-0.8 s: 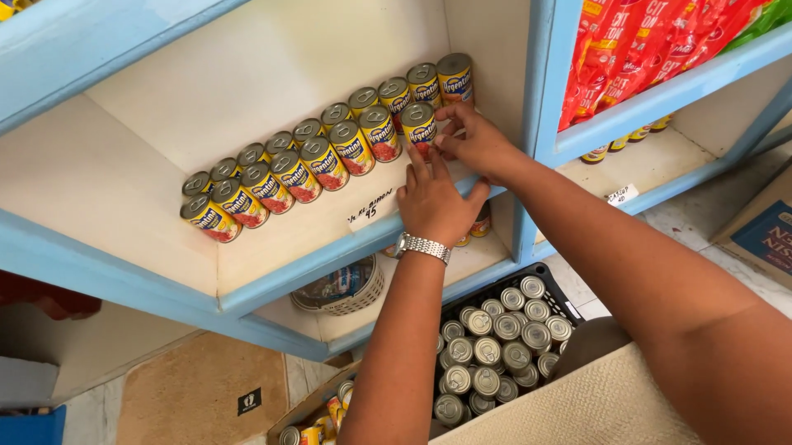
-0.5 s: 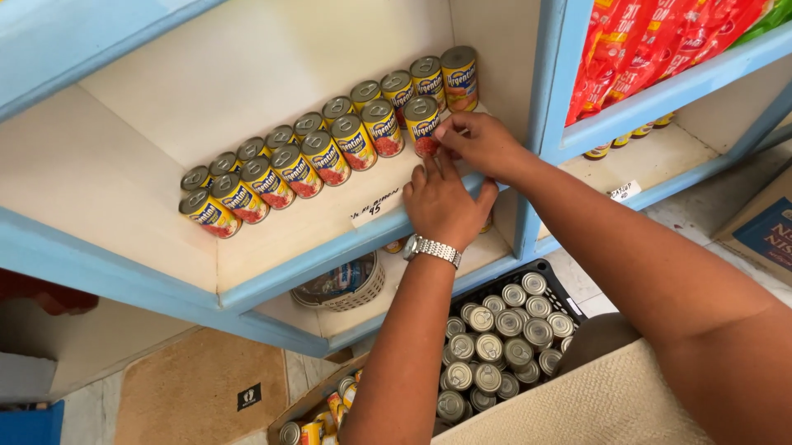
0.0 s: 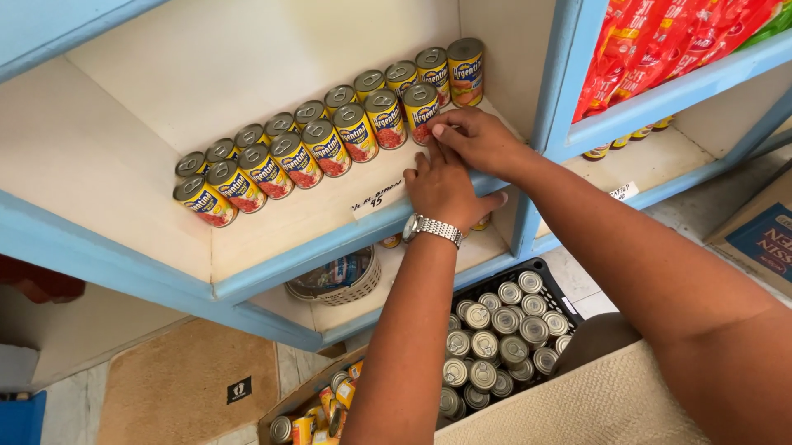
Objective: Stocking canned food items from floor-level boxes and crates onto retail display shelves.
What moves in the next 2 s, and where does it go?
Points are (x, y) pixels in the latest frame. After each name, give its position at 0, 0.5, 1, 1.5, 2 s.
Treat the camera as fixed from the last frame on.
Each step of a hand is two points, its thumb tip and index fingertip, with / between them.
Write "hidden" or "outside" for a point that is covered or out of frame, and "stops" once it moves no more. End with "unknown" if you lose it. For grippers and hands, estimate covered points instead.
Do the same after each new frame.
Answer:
left hand: (500, 204)/(438, 131) (502, 198)/(442, 134) (503, 194)/(456, 144) (479, 204)/(459, 164) (462, 313)/(465, 291)
right hand: (434, 128)/(429, 127) (433, 135)/(422, 124) (427, 139)/(419, 121) (431, 170)/(427, 159) (440, 293)/(420, 288)

